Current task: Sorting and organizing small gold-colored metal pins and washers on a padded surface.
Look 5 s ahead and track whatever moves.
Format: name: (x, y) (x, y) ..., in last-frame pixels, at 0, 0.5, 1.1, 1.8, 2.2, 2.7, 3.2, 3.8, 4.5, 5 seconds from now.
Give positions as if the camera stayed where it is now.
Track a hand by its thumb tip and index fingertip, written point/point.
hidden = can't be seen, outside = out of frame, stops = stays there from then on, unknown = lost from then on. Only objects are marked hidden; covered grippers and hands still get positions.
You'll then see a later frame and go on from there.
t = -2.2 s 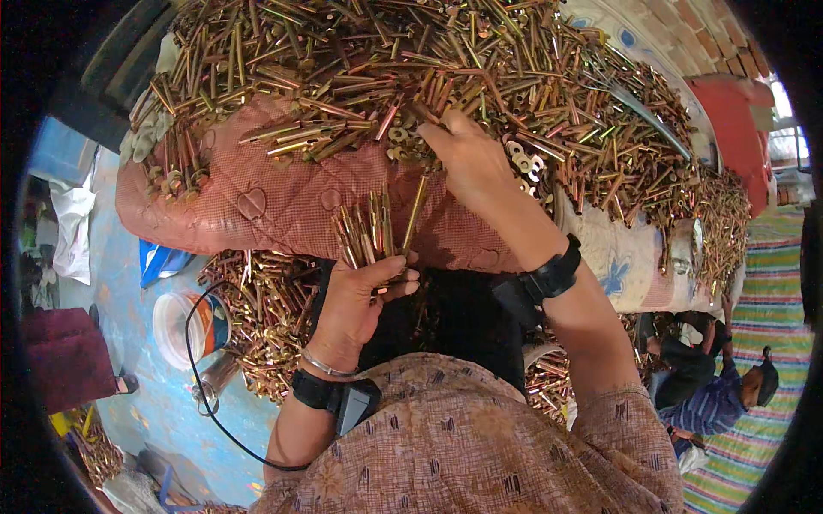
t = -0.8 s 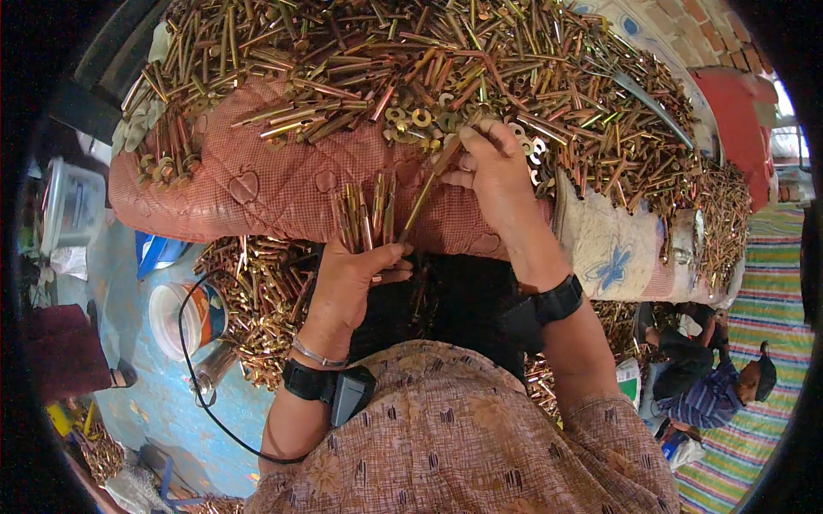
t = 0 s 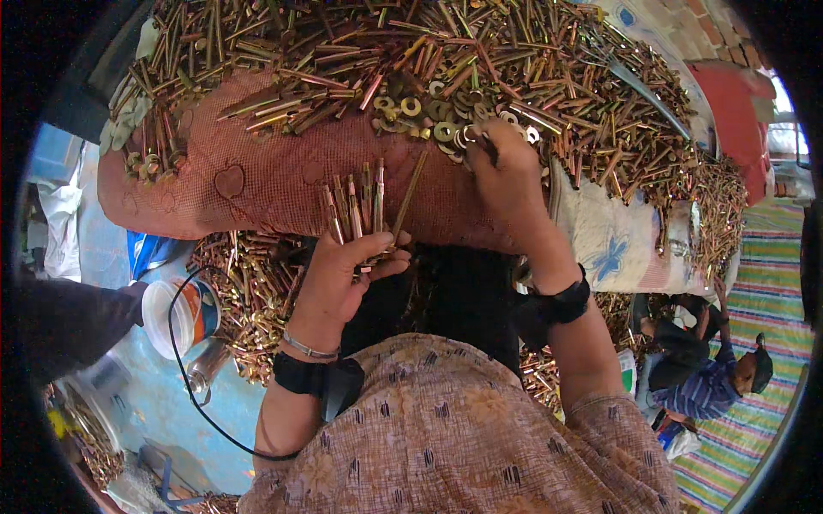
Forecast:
bunch of gold anchor bolts: (358, 209) (359, 210) (356, 210) (360, 215) (362, 222) (377, 234) (368, 205) (321, 192) (254, 203) (295, 196)
gold metal sleeve tube: hidden hidden (457, 150) (460, 154) (444, 178) (421, 219) hidden hidden hidden hidden
flat gold washer: (477, 136) (465, 125) (411, 192) (413, 203) (421, 211) hidden hidden hidden hidden hidden
left hand: (383, 234)/(387, 218) (386, 236)/(389, 217) (389, 238)/(390, 222) (388, 244)/(386, 229) (393, 251)/(394, 234) (395, 263)/(396, 240) (376, 232)/(374, 208) (332, 250)/(325, 214) (272, 267)/(260, 229) (305, 263)/(312, 219)
right hand: (476, 144)/(478, 128) (464, 134)/(468, 116) (456, 158)/(450, 155) (473, 131)/(457, 123) (461, 144)/(450, 140) (416, 222)/(406, 219) (518, 295)/(512, 290) (539, 267)/(532, 261) (537, 352)/(530, 342) (550, 368)/(542, 358)

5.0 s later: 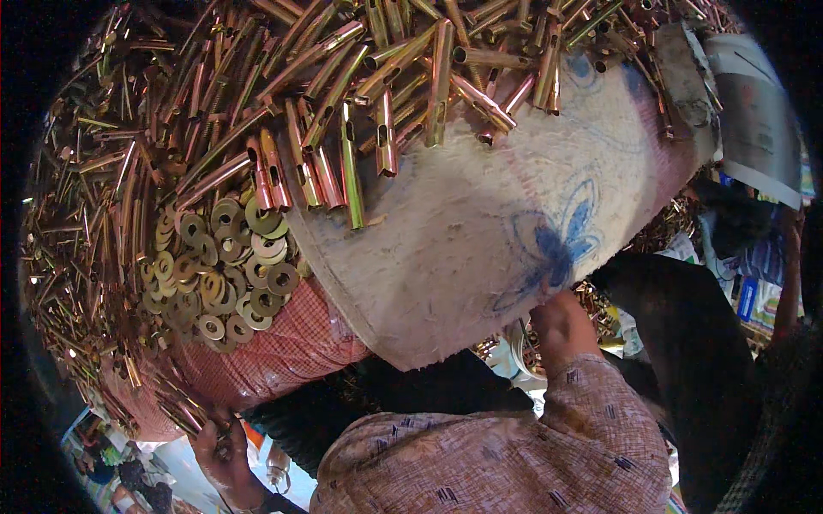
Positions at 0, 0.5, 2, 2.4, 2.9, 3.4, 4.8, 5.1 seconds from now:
bunch of gold anchor bolts: (184, 406) (191, 384) (189, 405) (197, 404) (197, 403) (186, 415) (189, 414) (193, 403)
left hand: (231, 432)/(202, 417) (210, 406)/(204, 383) (212, 414)/(205, 400) (221, 415)/(215, 399) (228, 415)/(211, 396) (221, 420)/(202, 408) (226, 423)/(204, 409) (233, 414)/(221, 399)
right hand: (574, 337)/(561, 326) (561, 227)/(545, 217) (166, 346)/(143, 338) (236, 364)/(227, 353) (506, 286)/(509, 270) (516, 259)/(527, 239) (553, 270)/(553, 258) (535, 297)/(534, 282)

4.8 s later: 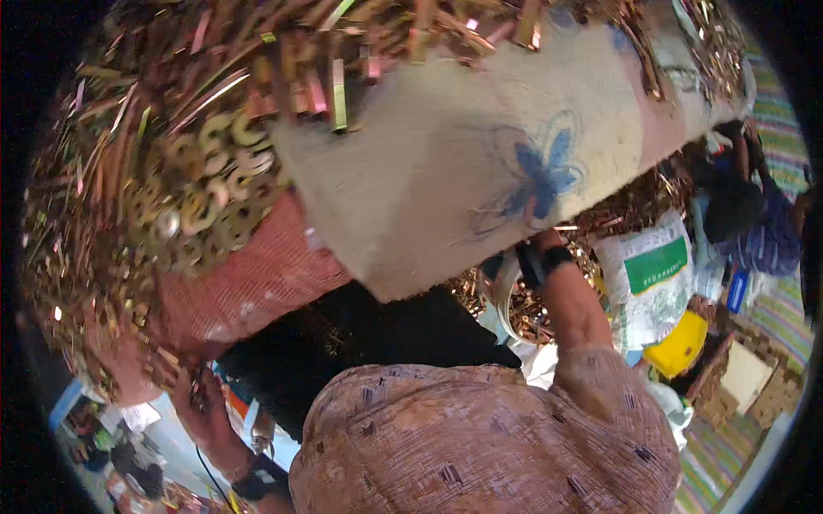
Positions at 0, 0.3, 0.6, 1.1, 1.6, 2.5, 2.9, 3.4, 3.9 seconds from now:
bunch of gold anchor bolts: (170, 364) (173, 349) (179, 348) (196, 368) (201, 367) (209, 376) (223, 391) (232, 403) (233, 413)
gold metal sleeve tube: hidden hidden (187, 329) (203, 350) (206, 350) (216, 361) (235, 377) (250, 391) (252, 405)
handful of gold nuts: hidden hidden (463, 301) (132, 244) (140, 266) stops
small gold hex nut: hidden hidden hidden hidden hidden (212, 333) (221, 362) (232, 378) (241, 377)
left hand: (206, 373)/(184, 359) (212, 360)/(201, 344) (202, 355)/(199, 338) (221, 380)/(218, 360) (224, 382)/(221, 361) (235, 390)/(229, 370) (253, 408)/(241, 382) (265, 419)/(252, 397) (268, 428)/(259, 416)
right hand: (543, 228)/(543, 218) (524, 250)/(523, 234) (437, 264)/(428, 256) (144, 246)/(130, 233) (149, 263)/(133, 259) (201, 328)/(197, 313) (220, 364)/(210, 349) (241, 383)/(227, 372) (246, 378)/(236, 371)

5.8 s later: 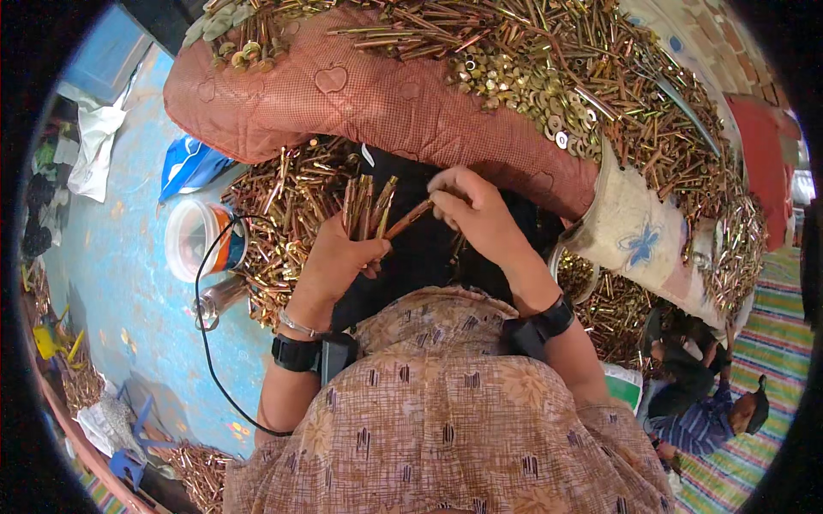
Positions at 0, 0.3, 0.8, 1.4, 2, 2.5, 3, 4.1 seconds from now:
bunch of gold anchor bolts: (366, 212) (364, 213) (310, 202) (360, 205) (382, 218) (386, 221) (385, 223) (379, 222)
small gold hex nut: hidden hidden hidden (450, 173) (448, 190) (442, 203) (444, 213) (438, 210)
left hand: (389, 244)/(381, 234) (384, 245)/(376, 236) (330, 227)/(326, 211) (375, 230)/(374, 222) (402, 247)/(398, 231) (405, 252)/(397, 242) stops
right hand: (437, 184)/(437, 194) (425, 193)/(431, 200) (487, 112)/(495, 102) (456, 175)/(451, 173) (453, 194)/(450, 184) (449, 201)/(445, 194) (442, 199)/(444, 205) (436, 201)/(437, 204)

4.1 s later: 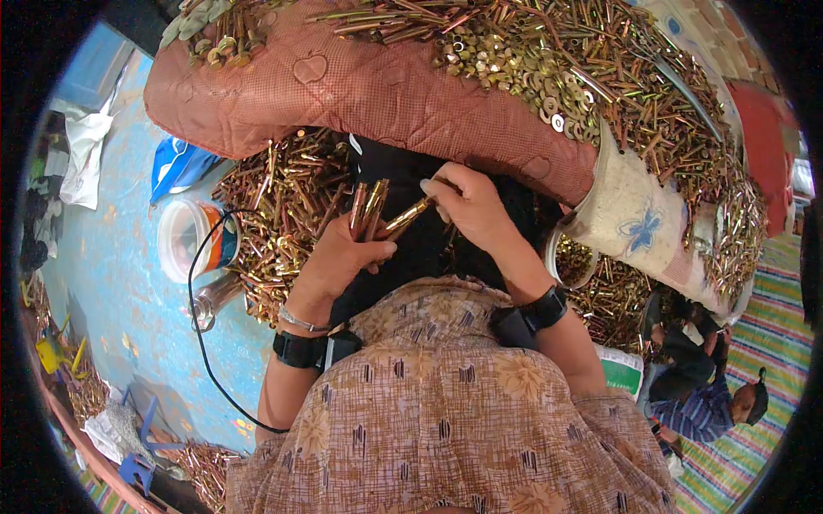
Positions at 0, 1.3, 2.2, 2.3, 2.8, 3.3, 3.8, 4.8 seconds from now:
bunch of gold anchor bolts: (370, 213) (295, 200) (357, 201) (360, 202) (363, 206) (364, 208) (365, 205) (356, 210)
small gold hex nut: hidden hidden (436, 174) (433, 183) (432, 192) (431, 197) (430, 197) (419, 202)
left hand: (396, 246)/(384, 235) (313, 212)/(307, 206) (387, 219)/(386, 221) (389, 221)/(389, 224) (392, 229)/(389, 234) (392, 232)/(384, 237) (393, 230)/(383, 236) (386, 233)/(377, 238)
right hand: (429, 190)/(430, 193) (483, 94)/(493, 82) (443, 178)/(440, 169) (440, 187)/(437, 176) (437, 195)/(434, 187) (429, 192)/(432, 193) (426, 188)/(429, 196) (413, 188)/(421, 200)

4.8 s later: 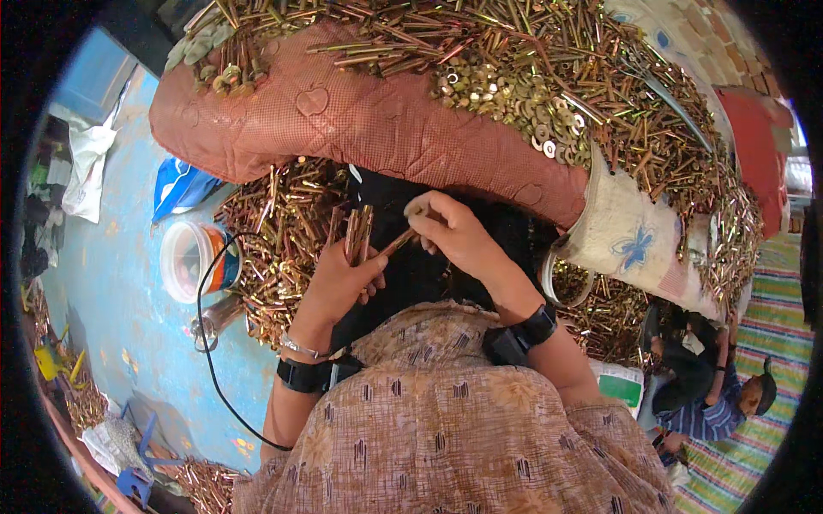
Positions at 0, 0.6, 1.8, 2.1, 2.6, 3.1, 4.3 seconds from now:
bunch of gold anchor bolts: (356, 236) (301, 215) (366, 227) (376, 232) stops
small gold hex nut: hidden (493, 108) (419, 201) (419, 209) (423, 217) (424, 226) (421, 226)
left hand: (385, 259)/(377, 264) (325, 230)/(328, 227) (386, 249)/(385, 243) (401, 259)/(392, 252) (403, 263)/(393, 254) (402, 267)/(391, 258) (398, 266)/(387, 260)
right hand: (411, 215)/(418, 227) (489, 118)/(493, 110) (426, 205)/(422, 193) (427, 211)/(421, 199) (428, 215)/(424, 209) (426, 222)/(427, 220) (426, 217)/(422, 220)

